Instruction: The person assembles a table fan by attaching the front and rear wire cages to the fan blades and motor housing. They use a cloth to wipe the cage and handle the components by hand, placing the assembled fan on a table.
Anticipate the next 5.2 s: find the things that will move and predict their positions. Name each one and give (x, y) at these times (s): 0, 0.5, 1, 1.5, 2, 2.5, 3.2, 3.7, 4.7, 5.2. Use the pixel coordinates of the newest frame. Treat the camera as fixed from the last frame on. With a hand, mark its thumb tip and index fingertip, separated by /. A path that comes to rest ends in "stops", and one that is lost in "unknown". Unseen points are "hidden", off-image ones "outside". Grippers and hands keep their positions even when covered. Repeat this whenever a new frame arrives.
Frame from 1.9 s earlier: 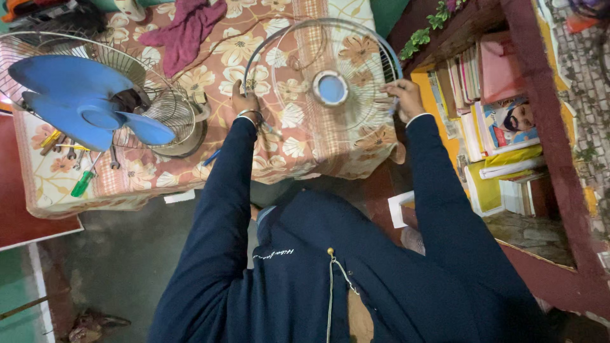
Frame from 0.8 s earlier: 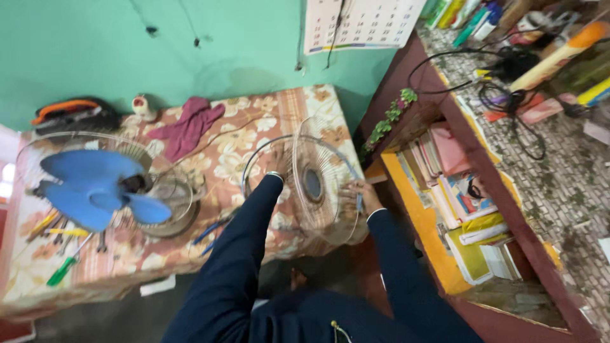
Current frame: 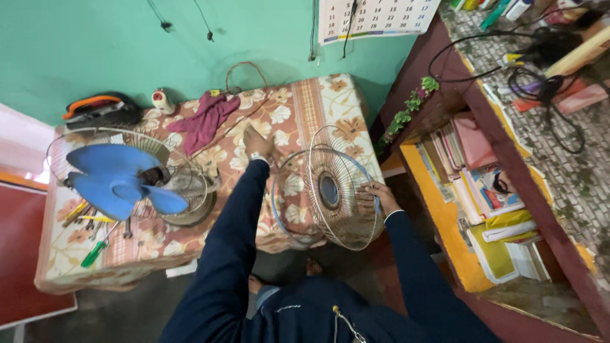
front wire fan cage with blue hub: (334, 189) (318, 191) (300, 197) (305, 188) (299, 197) (299, 197) (296, 205) (295, 202) (145, 281) outside
blue-grey cage rim band: (322, 195) (315, 194) (300, 175) (303, 179) (297, 169) (297, 188) (298, 197) (298, 193) (152, 256) (6, 312)
left hand: (275, 129)/(245, 119) (268, 183)/(258, 179) (239, 155)/(242, 147) (251, 175)/(244, 171) (242, 180)/(237, 174) (236, 203)/(237, 195) (252, 222)/(246, 210) (252, 220)/(248, 210) (130, 337)/(101, 334) outside
right hand: (366, 187)/(361, 184) (359, 191)/(356, 187) (355, 184)/(352, 180) (348, 181)/(349, 181) (352, 164)/(353, 151) (345, 171)/(350, 160) (345, 193)/(353, 181) (343, 194)/(352, 183) (237, 251)/(244, 225) (72, 283)/(80, 262)

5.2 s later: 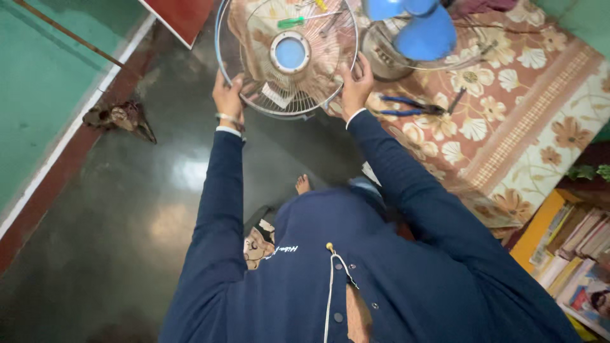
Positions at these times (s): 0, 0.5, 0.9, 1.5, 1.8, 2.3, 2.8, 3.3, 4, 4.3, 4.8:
front wire fan cage with blue hub: (290, 52) (307, 7) outside outside outside outside stops
blue-grey cage rim band: (288, 43) (310, 0) outside outside outside stops
left hand: (240, 81)/(224, 63) (259, 12)/outside (281, 2)/outside outside outside outside outside outside outside outside outside
right hand: (342, 67)/(355, 53) (353, 33)/(364, 29) (366, 38)/(376, 38) (359, 39)/(368, 42) (371, 35)/(377, 36) (370, 40)/(376, 40) (367, 43)/(373, 42) stops

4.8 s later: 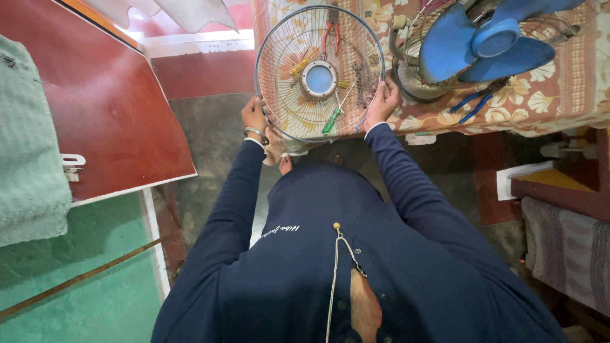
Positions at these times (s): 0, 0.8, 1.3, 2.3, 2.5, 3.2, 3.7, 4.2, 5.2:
front wire fan cage with blue hub: (319, 78) (320, 80) (319, 81) (322, 79) (321, 79) (352, 79) stops
blue-grey cage rim band: (320, 72) (321, 73) (319, 74) (331, 77) (328, 71) (275, 43) (327, 33) (372, 39) outside
left hand: (257, 99)/(263, 96) (276, 108)/(259, 103) (312, 147)/(291, 126) (312, 144)/(322, 134) (307, 146)/(316, 136) (238, 115)/(235, 110) (339, 100)/(335, 83) (357, 93)/(362, 71) (351, 41)/(353, 33)
right hand: (383, 83)/(383, 79) (378, 90)/(381, 84) (361, 116)/(364, 111) (378, 102)/(378, 103) (376, 88)/(377, 89) (330, 27)/(334, 17) (386, 16)/(371, 17) (416, 13)/(398, 12) (378, 6)/outside

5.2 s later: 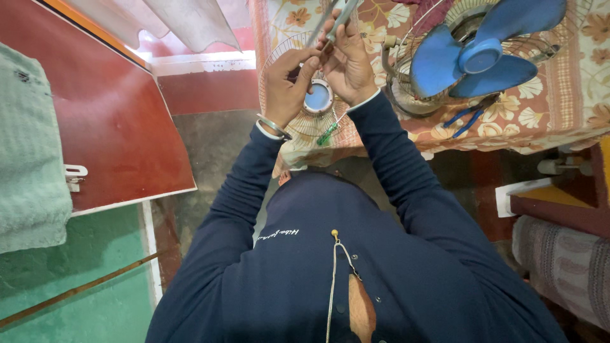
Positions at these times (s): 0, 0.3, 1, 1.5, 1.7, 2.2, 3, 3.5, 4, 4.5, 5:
blue-grey cage rim band: (329, 24) (320, 25) (319, 31) (336, 26) (344, 28) (340, 60) stops
left hand: (316, 62)/(319, 54) (321, 69)/(324, 52) (316, 72)/(316, 56) (312, 70)/(313, 54) (312, 67)/(313, 52) (311, 70)/(313, 58) (304, 71)/(293, 73) (298, 69)/(293, 66) (297, 72)/(291, 70) (298, 75)/(292, 71) (297, 77)/(291, 73)
right hand: (343, 31)/(336, 14) (345, 31)/(337, 12) (342, 35)/(330, 13) (341, 37)/(329, 19) (342, 38)/(330, 21) (336, 42)/(329, 28) (327, 49)/(327, 33) (325, 47)/(326, 33) (324, 48)/(325, 36) (322, 50)/(323, 40) (322, 52)/(321, 42)

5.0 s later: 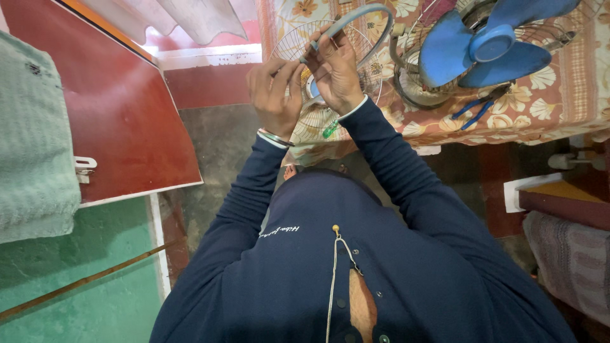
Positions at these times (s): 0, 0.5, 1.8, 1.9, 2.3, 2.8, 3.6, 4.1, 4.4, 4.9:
blue-grey cage rim band: (343, 52) (340, 53) (343, 57) (343, 55) (342, 57) (341, 59) (341, 55) (339, 55) (340, 55) (327, 41)
left hand: (300, 67)/(294, 62) (297, 69)/(290, 63) (295, 73)/(292, 65) (297, 73)/(292, 65) (294, 73)/(289, 66) (293, 74)/(289, 69) (294, 75)/(289, 69) (294, 77)/(288, 72) (291, 76)/(285, 72) (282, 72)/(279, 71)
right hand: (325, 40)/(325, 30) (321, 41)/(320, 31) (319, 46)/(321, 36) (319, 46)/(320, 36) (316, 47)/(318, 36) (316, 49)/(319, 39) (316, 49)/(319, 40) (315, 53)/(318, 42) (314, 54)/(316, 42) (310, 53)/(310, 42)

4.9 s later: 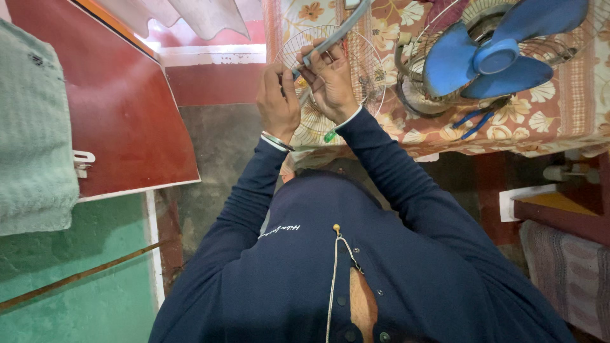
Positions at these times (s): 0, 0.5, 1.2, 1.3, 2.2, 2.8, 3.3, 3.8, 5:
blue-grey cage rim band: (334, 43) (329, 32) (336, 32) (335, 33) (327, 31) (332, 31) (340, 21) (332, 44) (426, 16)
left hand: (288, 72)/(285, 71) (297, 71)/(292, 69) (296, 70)/(293, 69) (292, 69)/(291, 71) (291, 70)/(288, 68) (287, 68)/(284, 66) (292, 74)/(282, 71) (335, 90)/(319, 83) outside
right hand: (316, 54)/(316, 43) (323, 50)/(322, 39) (321, 49)/(322, 38) (319, 51)/(319, 39) (319, 47)/(318, 35) (315, 46)/(316, 35) (330, 33)/(323, 20) (351, 36)/(333, 31) (422, 63)/(427, 33)

